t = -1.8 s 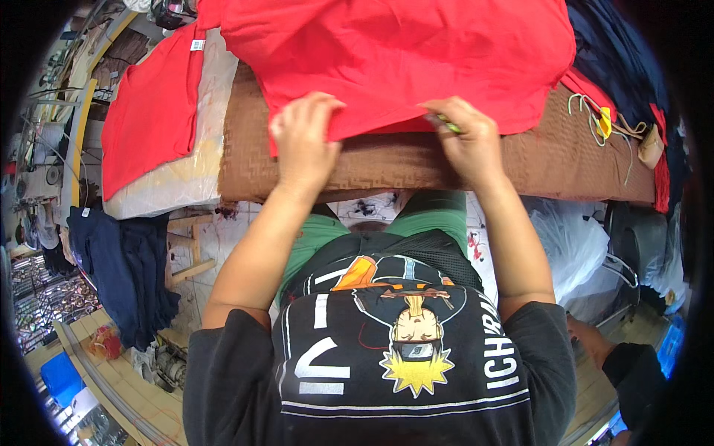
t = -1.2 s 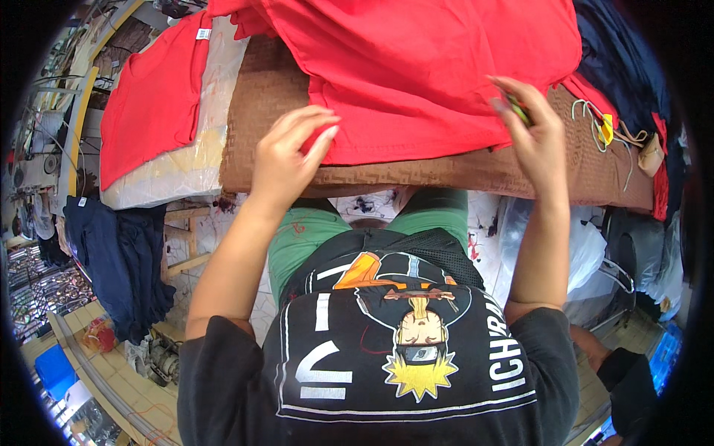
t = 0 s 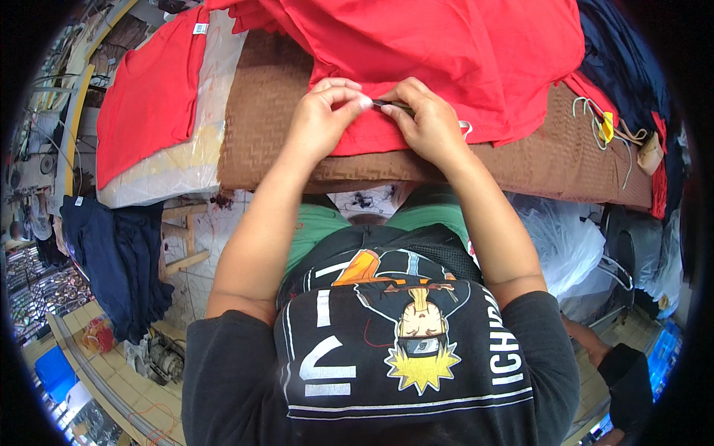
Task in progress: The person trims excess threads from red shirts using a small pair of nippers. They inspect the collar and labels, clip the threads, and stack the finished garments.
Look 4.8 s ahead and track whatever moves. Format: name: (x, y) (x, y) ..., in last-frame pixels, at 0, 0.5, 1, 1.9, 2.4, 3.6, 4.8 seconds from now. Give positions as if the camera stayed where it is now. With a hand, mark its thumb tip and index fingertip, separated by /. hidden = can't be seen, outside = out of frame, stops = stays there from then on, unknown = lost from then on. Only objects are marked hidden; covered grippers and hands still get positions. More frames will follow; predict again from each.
red T-shirt: (430, 61) (427, 64) (423, 65) (420, 53) (413, 58) (416, 58) (419, 56)
small thread nippers: (393, 105) (399, 109) (382, 116) (464, 118) (481, 106) (372, 110) (368, 119)
left hand: (371, 103)/(369, 108) (366, 122)/(360, 113) (356, 113)/(351, 113) (249, 95)/(262, 84) (295, 109)/(292, 103) (337, 115)/(335, 105) (327, 116)/(324, 113)
right hand: (387, 109)/(390, 99) (397, 113)/(400, 103) (386, 121)/(387, 111) (446, 121)/(436, 103) (453, 106)/(468, 95) (368, 115)/(371, 102) (367, 125)/(367, 115)

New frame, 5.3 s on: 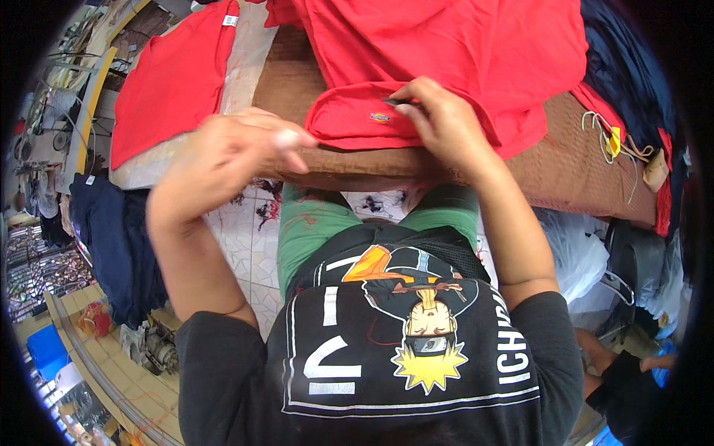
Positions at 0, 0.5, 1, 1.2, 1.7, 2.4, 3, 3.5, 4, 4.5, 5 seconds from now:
red T-shirt: (441, 61) (440, 54) (459, 28) (459, 28) (435, 38) (426, 43) (430, 38) (425, 32) (428, 34) (444, 38) (437, 37)
small thread nippers: (399, 103) (550, 72) (588, 120) (528, 136) (513, 173) (518, 117) (502, 93) (501, 85) (491, 82) (519, 99) (494, 96)
left hand: (284, 144)/(290, 160) (379, 99)/(394, 65) (193, 85)/(179, 74) (331, 78)/(355, 44) (380, 75)/(396, 65) (456, 86)/(453, 69) (465, 82)/(453, 75) (465, 76)/(455, 68) (450, 77)/(439, 74) (455, 66)/(457, 71) (459, 76)/(460, 78)
right hand: (402, 108)/(401, 98) (546, 79)/(548, 61) (570, 104)/(575, 100) (504, 130)/(512, 123) (504, 172)/(514, 157) (502, 112)/(513, 101) (485, 82)/(486, 68) (485, 79)/(479, 59) (476, 80)/(475, 71) (505, 99)/(510, 77) (493, 104)/(495, 87)

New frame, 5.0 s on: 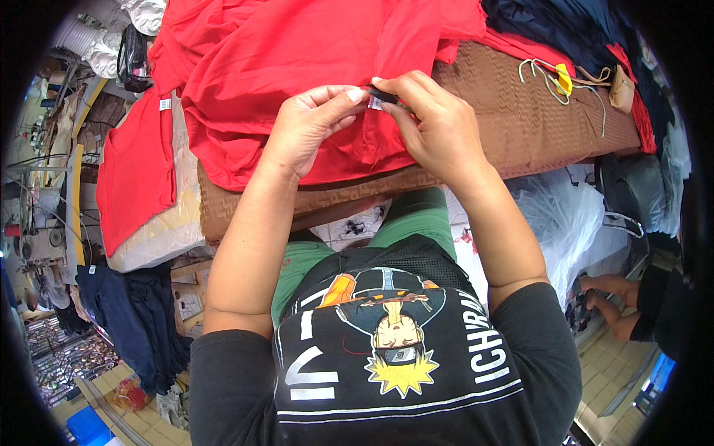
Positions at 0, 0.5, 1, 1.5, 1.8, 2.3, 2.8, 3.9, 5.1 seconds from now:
red T-shirt: (312, 67) (315, 71) (317, 91) (323, 97) (319, 96) (319, 101) (320, 103) (316, 98) (316, 93)
small thread nippers: (387, 97) (407, 85) (440, 155) (448, 154) (417, 134) (415, 142) (414, 143) (404, 135) (393, 141)
left hand: (352, 92)/(358, 91) (356, 147)/(356, 145) (381, 151)/(383, 129) (378, 153)/(375, 137) (386, 150)/(384, 131) (386, 143)/(383, 135) (380, 128)/(376, 128) (358, 135)/(356, 136) (369, 132)/(362, 130)
right hand: (390, 105)/(384, 88) (410, 94)/(406, 74) (443, 160)/(437, 145) (441, 159)/(443, 141) (409, 140)/(411, 125) (407, 143)/(406, 134) (405, 147)/(404, 136) (393, 138)/(395, 130) (390, 147)/(389, 136)

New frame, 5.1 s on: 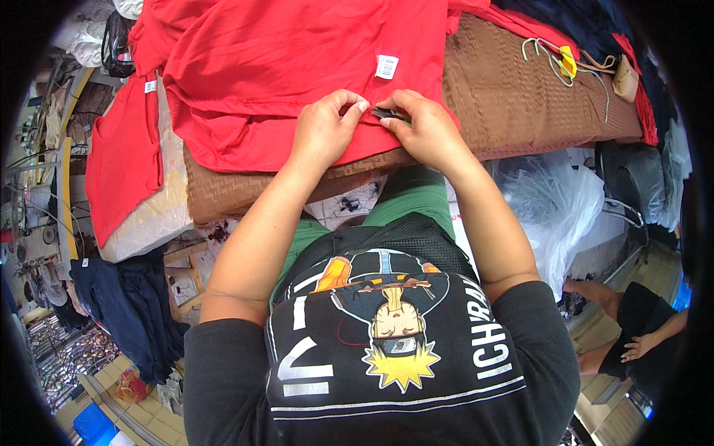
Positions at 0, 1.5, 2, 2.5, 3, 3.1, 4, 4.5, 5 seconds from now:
small thread nippers: (389, 114) (376, 107) (388, 109) (381, 109) (380, 105) (380, 105) (383, 101) (373, 112) (356, 111)
left hand: (363, 105)/(357, 103) (355, 104)/(350, 106) (357, 121)/(349, 109) (353, 132)/(342, 134) (352, 116)/(348, 104) (352, 111)/(348, 102) (329, 143)/(313, 122) (336, 117)/(331, 111) (342, 135)/(339, 131)
right hand: (386, 120)/(385, 109) (375, 113)/(375, 103) (379, 114)/(381, 104) (382, 114)/(381, 106) (372, 109)/(374, 100) (371, 108)/(373, 99) (378, 107)/(380, 96) (371, 117)/(370, 105) (364, 118)/(359, 105)

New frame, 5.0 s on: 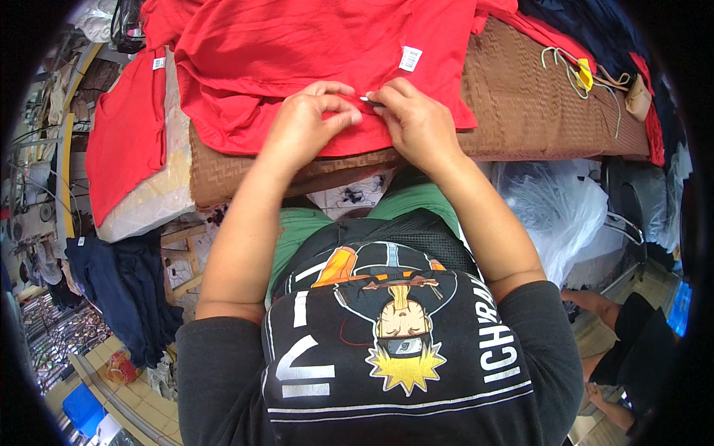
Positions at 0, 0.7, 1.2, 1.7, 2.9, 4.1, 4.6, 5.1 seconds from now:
red T-shirt: (324, 56) (325, 57) (339, 56) (331, 62) (333, 56) (323, 60) (325, 59) (333, 58)
small thread nippers: (374, 101) (419, 118) (474, 111) (478, 108) (471, 106) (418, 109) (416, 108) (437, 105)
left hand: (358, 124)/(354, 120) (329, 139)/(327, 124) (351, 105)/(355, 98) (403, 124)/(392, 99) (417, 108)/(421, 99) (385, 103)/(378, 98) (388, 94)/(381, 93) (355, 141)/(326, 133)
right hand: (382, 109)/(378, 95) (425, 124)/(420, 107) (446, 107)/(448, 110) (441, 101)/(450, 99) (449, 106)/(447, 99) (413, 111)/(412, 103) (413, 113)/(410, 102) (432, 111)/(430, 96)

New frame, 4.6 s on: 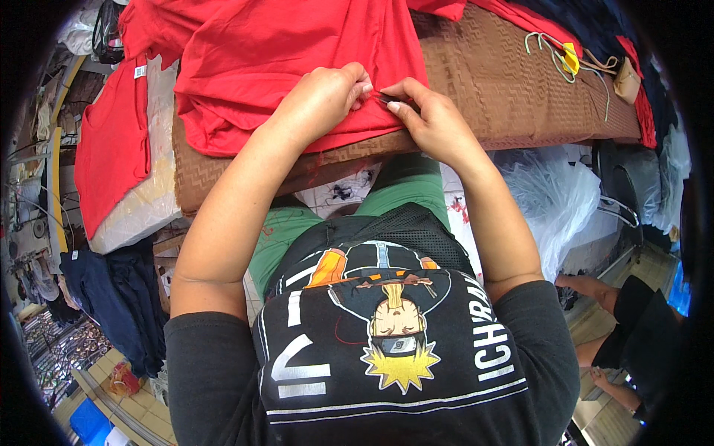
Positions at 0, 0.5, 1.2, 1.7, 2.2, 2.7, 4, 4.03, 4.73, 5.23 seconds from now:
red T-shirt: (301, 56) (307, 54) (300, 60) (299, 57) (301, 58) (301, 56) (298, 66) (296, 66) (296, 69) (290, 75)
small thread nippers: (396, 99) (417, 94) (393, 101) (383, 104) (384, 100) (374, 104) (399, 89) (398, 89) (409, 94) hidden
left hand: (367, 86)/(360, 86) (334, 136)/(306, 130) (353, 96)/(350, 90) (345, 121)/(339, 119) (352, 101)/(349, 93) (350, 94)/(346, 92) (290, 212)/(277, 190) (297, 201)/(283, 176) (278, 183)/(272, 174) (299, 157)/(293, 149)
right hand: (393, 104)/(389, 94) (411, 100)/(410, 86) (394, 104)/(389, 95) (390, 108)/(386, 98) (385, 104)/(381, 94) (378, 110)/(375, 99) (394, 94)/(392, 80) (394, 94)/(392, 80) (402, 101)/(398, 83) (575, 386)/(564, 396)

